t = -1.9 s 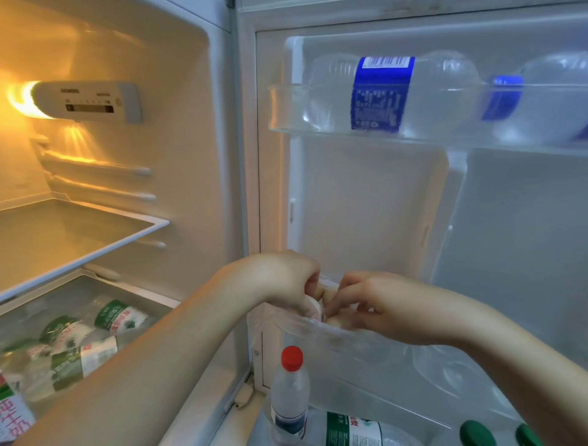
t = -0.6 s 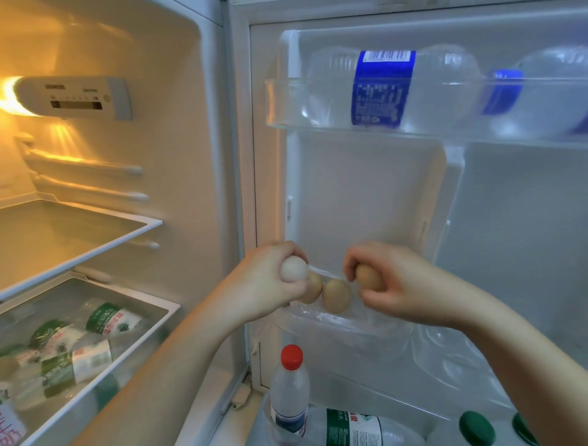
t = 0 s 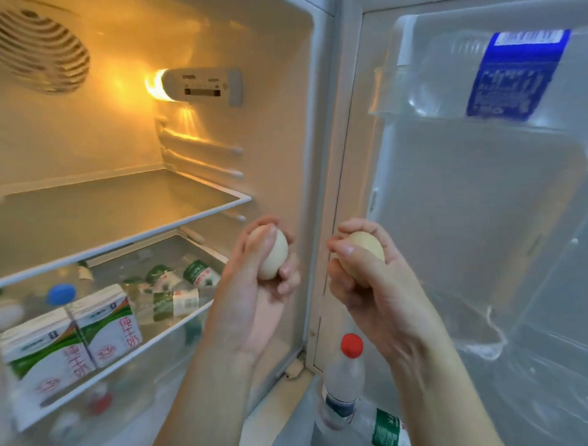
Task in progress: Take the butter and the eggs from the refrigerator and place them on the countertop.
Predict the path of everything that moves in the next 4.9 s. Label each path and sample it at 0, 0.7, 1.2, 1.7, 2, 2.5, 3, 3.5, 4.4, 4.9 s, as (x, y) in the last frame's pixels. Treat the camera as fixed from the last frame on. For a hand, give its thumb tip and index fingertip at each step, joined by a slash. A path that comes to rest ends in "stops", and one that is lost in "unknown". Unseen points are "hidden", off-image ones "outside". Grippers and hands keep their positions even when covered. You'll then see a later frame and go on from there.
pale white egg: (270, 252) outside hidden hidden hidden hidden hidden hidden hidden hidden
light brown egg: (362, 255) outside hidden hidden hidden hidden hidden hidden hidden hidden
left hand: (283, 230)/(283, 225) outside unknown
right hand: (333, 251)/(340, 235) outside unknown

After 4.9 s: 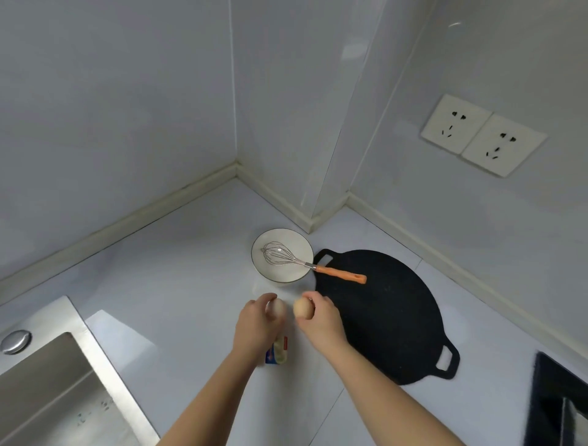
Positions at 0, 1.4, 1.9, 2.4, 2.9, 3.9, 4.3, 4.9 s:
left hand: (281, 310)/(276, 294) outside unknown
right hand: (298, 316)/(300, 296) outside unknown

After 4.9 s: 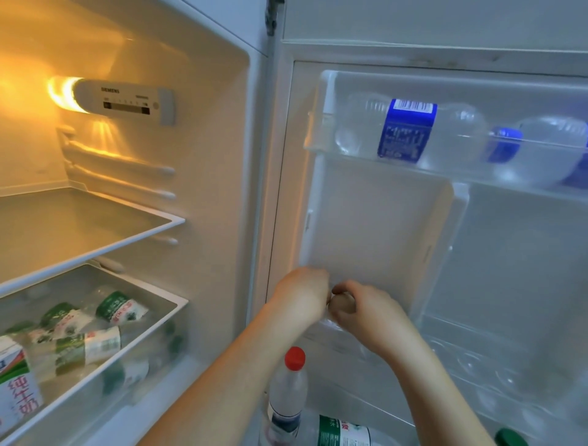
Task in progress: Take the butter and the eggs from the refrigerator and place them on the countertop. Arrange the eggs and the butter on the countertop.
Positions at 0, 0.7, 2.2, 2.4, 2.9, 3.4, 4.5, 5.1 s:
tan egg: (343, 303) (368, 276) hidden hidden hidden hidden hidden hidden
left hand: (316, 292)/(320, 288) (293, 272)/(283, 268) unknown
right hand: (336, 301)/(330, 287) (349, 275)/(356, 260) unknown

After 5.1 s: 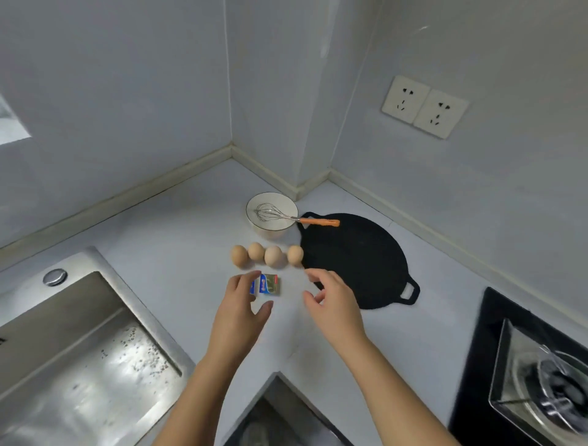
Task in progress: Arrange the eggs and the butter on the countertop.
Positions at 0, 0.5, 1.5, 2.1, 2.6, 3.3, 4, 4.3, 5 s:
left hand: (271, 301)/(261, 273) outside unknown
right hand: (306, 290)/(305, 269) outside unknown

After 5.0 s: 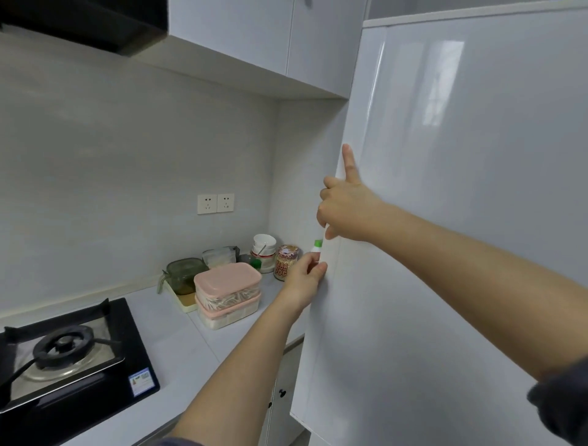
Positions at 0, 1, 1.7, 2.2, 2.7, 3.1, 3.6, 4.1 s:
white refrigerator door: (469, 244) (464, 216) (465, 223) (465, 223) hidden hidden hidden hidden
left hand: (323, 263)/(329, 262) (357, 242)/(364, 239) (348, 247)/(345, 244) (237, 311)/(241, 303) outside unknown
right hand: (327, 232)/(329, 216) (363, 212)/(367, 202) (360, 206)/(358, 207) (270, 277)/(261, 275) outside unknown

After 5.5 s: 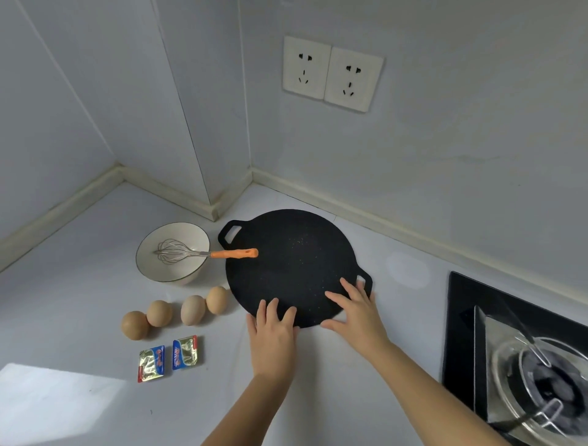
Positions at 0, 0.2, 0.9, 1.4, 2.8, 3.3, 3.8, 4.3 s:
pale white egg: (193, 310) (193, 310) (193, 310) (193, 310) (194, 309) (217, 316) (385, 293) (425, 262)
light brown egg: (218, 300) (218, 300) (218, 300) (218, 300) (216, 305) (251, 326) (410, 296) (438, 265)
round black griddle pan: (292, 267) (290, 259) (286, 251) stops
left hand: (295, 319)/(293, 299) (293, 308)/(290, 288) (291, 298)/(288, 280) (289, 302)/(282, 278) (181, 345)/(190, 317) (211, 349)/(218, 312) (383, 299)/(388, 273) (422, 267)/(425, 246)
right hand: (322, 318)/(326, 288) (321, 306)/(323, 278) (319, 293)/(319, 269) (316, 297)/(317, 271) (209, 313)/(208, 296) (244, 339)/(242, 316) (403, 305)/(404, 281) (439, 268)/(439, 255)

